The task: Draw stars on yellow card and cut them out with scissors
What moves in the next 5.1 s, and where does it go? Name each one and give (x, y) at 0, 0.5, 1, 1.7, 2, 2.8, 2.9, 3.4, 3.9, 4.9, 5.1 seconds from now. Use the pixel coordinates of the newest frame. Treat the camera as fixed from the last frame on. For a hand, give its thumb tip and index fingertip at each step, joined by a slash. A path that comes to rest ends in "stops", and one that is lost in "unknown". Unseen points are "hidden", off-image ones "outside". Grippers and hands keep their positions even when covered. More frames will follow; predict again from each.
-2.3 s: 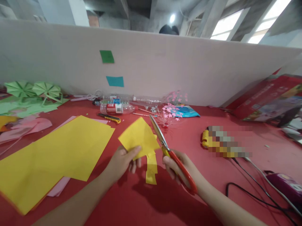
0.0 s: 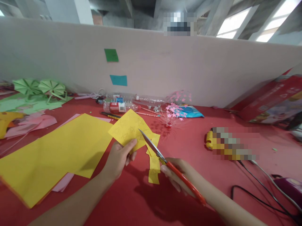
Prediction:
yellow card with drawn stars: (131, 130) (131, 133) (133, 135) (132, 137) (131, 136) (130, 136) (129, 135) (132, 138) (131, 139) (140, 145) (141, 146)
left hand: (137, 140)/(134, 157) (133, 135)/(134, 140) (135, 138)/(137, 145) (133, 138)/(134, 144) (133, 137)/(133, 144) (132, 137)/(133, 140) (131, 136)/(131, 138) (134, 139)/(134, 143) (133, 139)/(132, 141) (142, 146)/(145, 145) (144, 146)/(147, 147)
right hand: (156, 167)/(169, 177) (156, 171)/(167, 179) (157, 167)/(167, 181) (155, 169)/(169, 178) (157, 169)/(169, 180) (158, 169)/(167, 181) (158, 170)/(167, 181) (156, 169)/(166, 180) (155, 172)/(166, 181) (156, 170)/(164, 183) (156, 167)/(164, 182)

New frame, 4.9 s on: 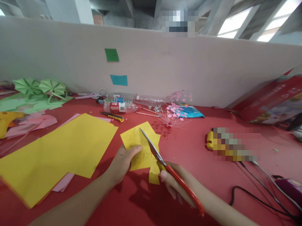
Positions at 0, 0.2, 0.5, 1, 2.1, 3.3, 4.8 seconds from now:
yellow card with drawn stars: (140, 146) (141, 146) (139, 148) (143, 153) (119, 123) (128, 127) (135, 133)
left hand: (142, 146)/(146, 145) (144, 147)/(148, 147) (144, 148)/(148, 148) (148, 151)/(149, 157) (124, 130)/(122, 139) (131, 136)/(129, 147) (138, 141)/(134, 156)
right hand: (157, 170)/(164, 184) (156, 168)/(164, 183) (156, 169)/(163, 183) (154, 169)/(164, 179) (154, 174)/(171, 176) (155, 173)/(169, 179) (154, 172)/(166, 183)

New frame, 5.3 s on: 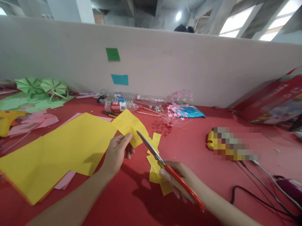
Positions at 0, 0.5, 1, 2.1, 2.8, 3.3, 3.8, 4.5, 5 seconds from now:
yellow card with drawn stars: (130, 128) (134, 131) (136, 133) (138, 140) (138, 141) (139, 143) (140, 145) (145, 140) (146, 146)
left hand: (132, 134)/(131, 147) (134, 136)/(132, 148) (138, 139)/(135, 150) (132, 135)/(130, 146) (134, 137)/(132, 147) (134, 137)/(132, 149) (136, 139)/(134, 152) (135, 138)/(135, 150) (136, 140)/(137, 150)
right hand: (154, 171)/(167, 181) (157, 172)/(167, 182) (156, 173)/(167, 184) (154, 174)/(168, 183) (155, 175)/(168, 183) (155, 176)/(168, 182) (155, 174)/(169, 183) (155, 177)/(168, 189) (154, 175)/(167, 185)

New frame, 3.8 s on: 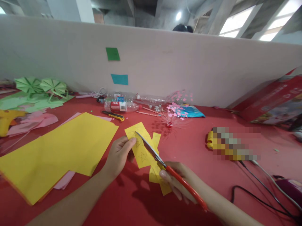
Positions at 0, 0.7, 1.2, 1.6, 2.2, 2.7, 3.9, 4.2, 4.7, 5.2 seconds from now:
red-handled scissors: (167, 168) (166, 169) (167, 169) (167, 169) (166, 169) (179, 150) (162, 144) (161, 145) (162, 146) (170, 153)
yellow card with drawn stars: (140, 144) (145, 140) (146, 146) (145, 147) (137, 156) (140, 153) (146, 152) (145, 150) (145, 150) (154, 178)
left hand: (135, 139)/(134, 152) (134, 138)/(134, 150) (135, 139)/(136, 150) (135, 139)/(135, 150) (136, 139)/(137, 144) (140, 139)/(143, 144) (152, 144)/(144, 150) (147, 141)/(140, 148) (146, 142)/(140, 148) (168, 162)/(163, 169)
right hand: (155, 174)/(169, 183) (155, 177)/(168, 188) (154, 175)/(167, 184) (153, 174)/(166, 184) (153, 175)/(167, 184) (168, 149)/(173, 162) (164, 149)/(166, 151) (166, 151)/(167, 153) (166, 152)/(167, 154) (162, 156)/(165, 160)

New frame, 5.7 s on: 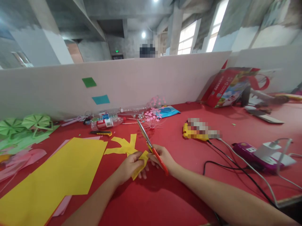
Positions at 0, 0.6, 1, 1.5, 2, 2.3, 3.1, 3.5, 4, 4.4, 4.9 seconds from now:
red-handled scissors: (153, 149) (153, 151) (151, 158) (152, 156) (151, 163) stops
yellow card with drawn stars: (140, 165) (143, 158) (142, 163) (123, 152) (121, 151) (121, 152) (121, 152) (121, 152) (121, 152) (121, 152) (128, 156)
left hand: (147, 162)/(147, 162) (145, 160)/(144, 165) (145, 164)/(145, 167) (126, 146)/(128, 147) (124, 145)/(126, 149) (124, 147)/(127, 151) (124, 147)/(128, 148) (124, 146)/(128, 149) (124, 146)/(128, 148) (123, 145)/(129, 146) (123, 146)/(125, 151)
right hand: (147, 156)/(151, 157) (150, 158)/(151, 157) (149, 163)/(153, 162) (144, 162)/(154, 163) (141, 173)/(156, 173) (141, 169)/(155, 176) stops

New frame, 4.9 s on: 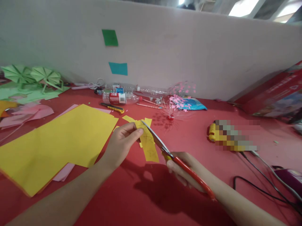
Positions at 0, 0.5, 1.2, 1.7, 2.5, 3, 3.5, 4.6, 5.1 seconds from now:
yellow card with drawn stars: (148, 143) (147, 143) (140, 143) (139, 145) (139, 146) (139, 145) (139, 146) (139, 146) (134, 143)
left hand: (143, 128)/(144, 136) (142, 129)/(142, 137) (140, 128)/(140, 134) (138, 126)/(138, 135) (140, 126)/(138, 137) (140, 125)/(139, 136) (139, 126)/(140, 133) (139, 126)/(139, 135) (139, 125)/(138, 131)

